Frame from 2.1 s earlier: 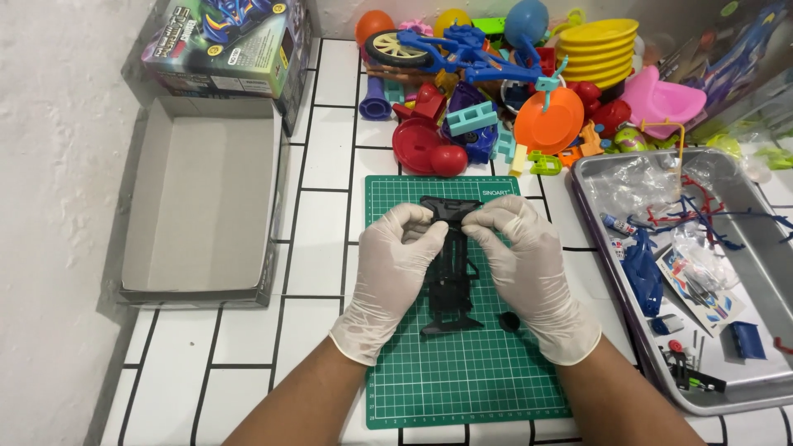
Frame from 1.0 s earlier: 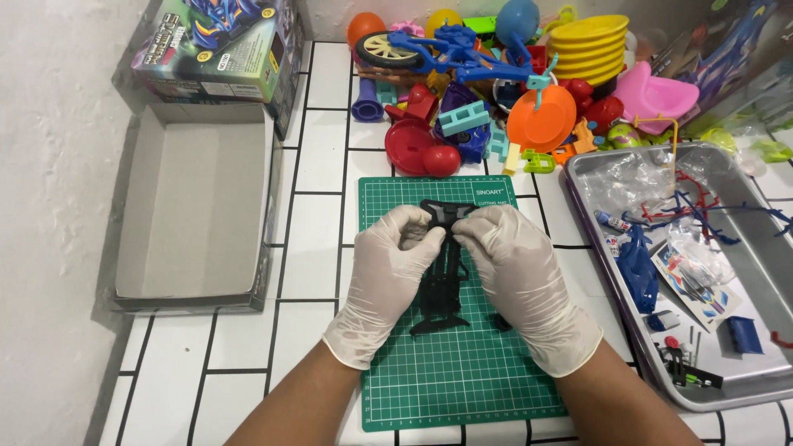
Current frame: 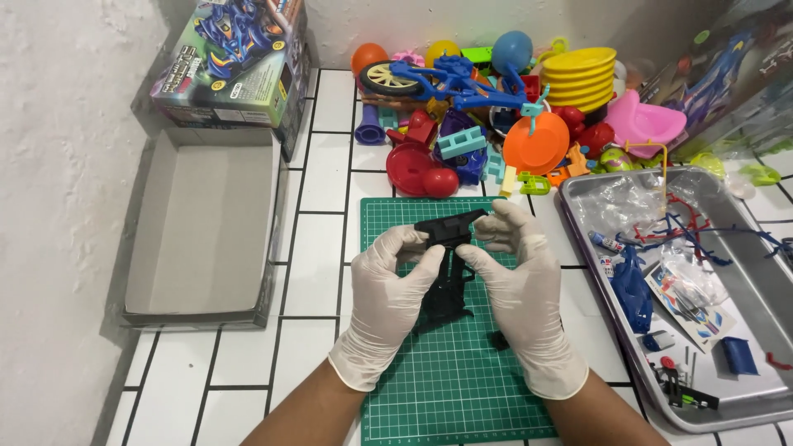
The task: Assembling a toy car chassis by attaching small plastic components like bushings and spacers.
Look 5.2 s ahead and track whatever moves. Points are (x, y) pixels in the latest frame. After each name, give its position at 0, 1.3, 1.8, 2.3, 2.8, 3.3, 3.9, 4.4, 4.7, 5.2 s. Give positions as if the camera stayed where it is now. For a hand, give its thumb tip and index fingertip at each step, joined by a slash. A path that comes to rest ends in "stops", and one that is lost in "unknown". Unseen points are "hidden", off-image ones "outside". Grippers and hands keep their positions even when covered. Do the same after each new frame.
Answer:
black toy car chassis: (445, 273) (449, 275) (444, 276) (448, 291) (445, 292) (443, 292) (438, 279) (441, 275) (432, 265) (442, 269)
left hand: (439, 247)/(431, 240) (453, 253)/(439, 241) (437, 239)/(430, 228) (449, 249)/(438, 240) (447, 251)/(436, 242) (448, 250)/(437, 241) (432, 239)/(425, 227) (441, 243)/(434, 223) (421, 235)/(414, 219) (426, 243)/(422, 226)
right hand: (456, 247)/(492, 208) (450, 256)/(456, 245) (469, 245)/(453, 237) (443, 250)/(440, 257) (445, 252)/(449, 259) (443, 254)/(444, 261) (444, 249)/(441, 248) (450, 243)/(449, 239) (516, 214)/(513, 199) (714, 322)/(703, 333)

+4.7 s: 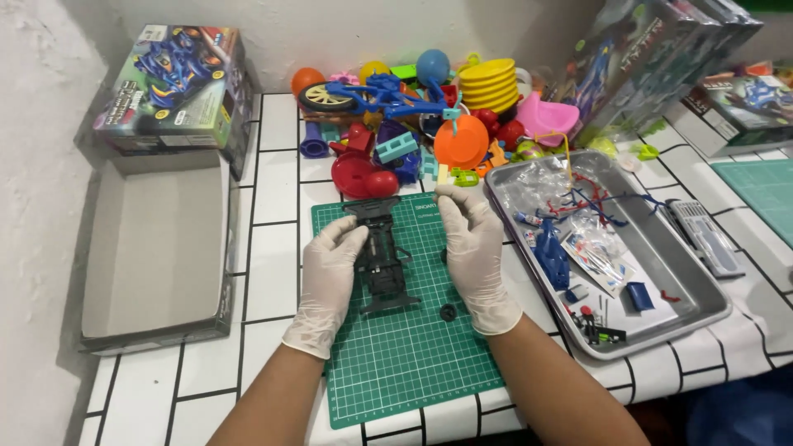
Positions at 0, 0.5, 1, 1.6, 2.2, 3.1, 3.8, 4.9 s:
black toy car chassis: (380, 255) (390, 258) (400, 270) (412, 275) (387, 259) (377, 249) stops
small black plastic cover piece: (612, 333) (612, 333) (603, 333) (576, 283) (416, 213) (400, 197) (371, 214) (371, 213)
left hand: (367, 230)/(360, 217) (372, 235)/(369, 223) (384, 242)/(388, 238) (393, 244)/(393, 246) (370, 222)/(378, 224) (352, 222)/(364, 212) (359, 224)/(374, 213) (357, 217)/(371, 214)
right hand: (441, 198)/(437, 187) (598, 263)/(594, 274) (615, 339)/(617, 340) (581, 294)/(574, 283) (416, 232)/(413, 196) (407, 208)/(398, 183) (386, 219)/(377, 210) (383, 217)/(376, 213)

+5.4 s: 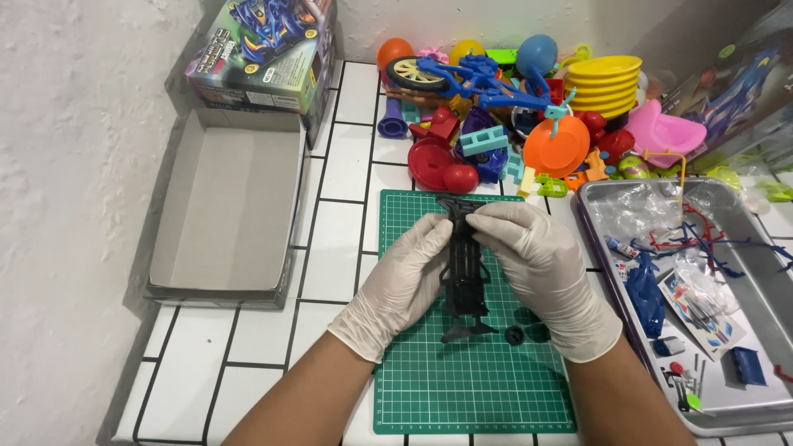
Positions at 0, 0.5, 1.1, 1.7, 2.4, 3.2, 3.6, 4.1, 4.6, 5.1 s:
black toy car chassis: (463, 268) (468, 273) (460, 268) (460, 243) (468, 242) (468, 244) (463, 249) (460, 255) (456, 267) (470, 274)
left hand: (449, 221)/(460, 224) (452, 223)/(464, 228) (449, 219)/(458, 225) (453, 224)/(458, 227) (458, 237)/(467, 213) (458, 239)/(464, 215) (445, 236)/(444, 219) (458, 236)/(452, 225) (450, 227)/(447, 233) (450, 230)/(461, 231)
right hand: (474, 226)/(471, 216) (474, 233)/(472, 221) (471, 231)/(467, 221) (474, 233)/(490, 208) (487, 240)/(490, 224) (477, 247)/(483, 234) (476, 241)/(477, 229) (473, 237)/(475, 226) (461, 230)/(462, 233) (472, 225)/(475, 237)

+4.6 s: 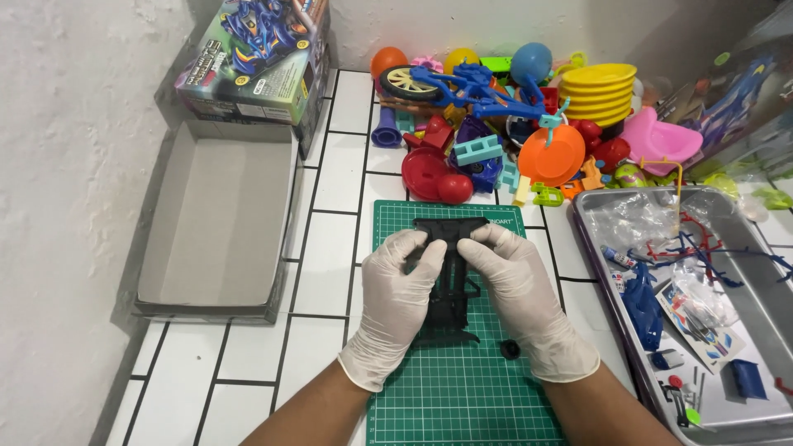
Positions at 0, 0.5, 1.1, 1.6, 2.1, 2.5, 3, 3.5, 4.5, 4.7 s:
black toy car chassis: (449, 280) (463, 286) (473, 286) (449, 277) (458, 262) (451, 273) (455, 264) (477, 251) (458, 255) (465, 268)
left hand: (441, 240)/(439, 246) (443, 242)/(453, 242) (448, 241)/(459, 238) (446, 244)/(443, 240) (451, 246)/(449, 228) (441, 237)/(438, 231) (447, 245)/(439, 233) (463, 259)/(460, 238) (438, 246)/(440, 232) (436, 239)/(440, 224)
right hand: (453, 242)/(454, 245) (464, 237)/(468, 248) (451, 243)/(438, 242) (446, 247)/(450, 240) (469, 247)/(472, 239) (462, 243)/(460, 239) (465, 240)/(465, 236) (470, 254)/(469, 238) (473, 253)/(473, 236) (479, 235)/(475, 220)

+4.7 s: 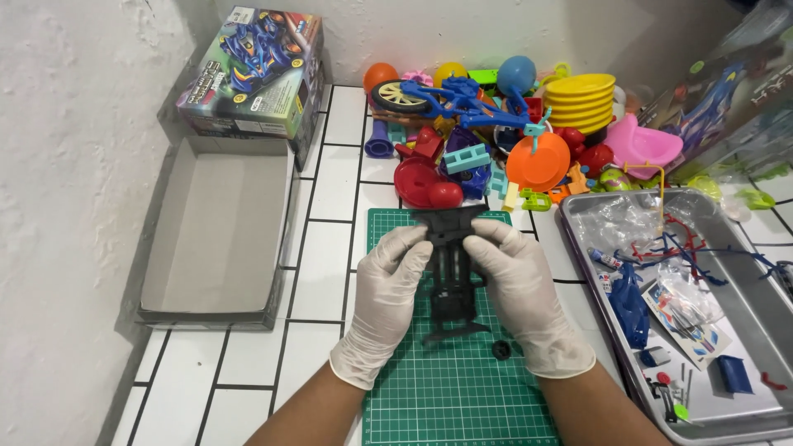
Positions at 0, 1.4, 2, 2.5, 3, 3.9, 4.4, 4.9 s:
left hand: (424, 245)/(428, 231) (423, 232)/(424, 240) (441, 244)/(434, 246) (439, 245)/(431, 246) (432, 236)/(428, 232) (429, 231)/(435, 236) (436, 230)/(437, 228) (433, 232)/(434, 228)
right hand: (466, 241)/(462, 227) (458, 238)/(455, 222) (447, 259)/(449, 236) (445, 262)/(454, 239) (466, 237)/(466, 222) (455, 234)/(452, 240) (460, 233)/(455, 233) (449, 239)/(444, 234)

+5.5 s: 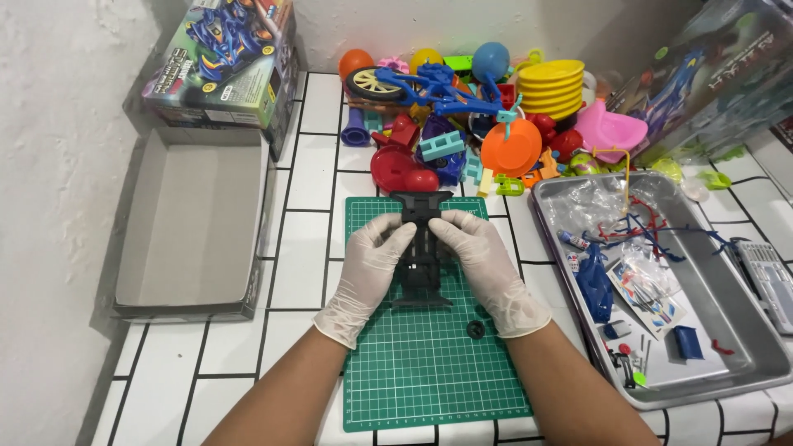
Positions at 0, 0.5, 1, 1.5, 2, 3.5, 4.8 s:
black toy car chassis: (420, 250) (426, 248) (436, 273) (430, 286) stops
tiny black bushing: hidden hidden hidden hidden (628, 362) (662, 350) (457, 268)
left hand: (419, 226)/(420, 222) (420, 220)/(422, 217) (430, 248)/(430, 240) (426, 261)/(406, 271) (568, 333)/(558, 297) (649, 352)/(659, 360) (451, 281)/(460, 271)
right hand: (426, 220)/(424, 218) (517, 202)/(513, 182) (669, 322)/(659, 326) (654, 371)/(644, 368) (636, 375)/(626, 362) (675, 353)/(671, 356) (464, 269)/(458, 267)

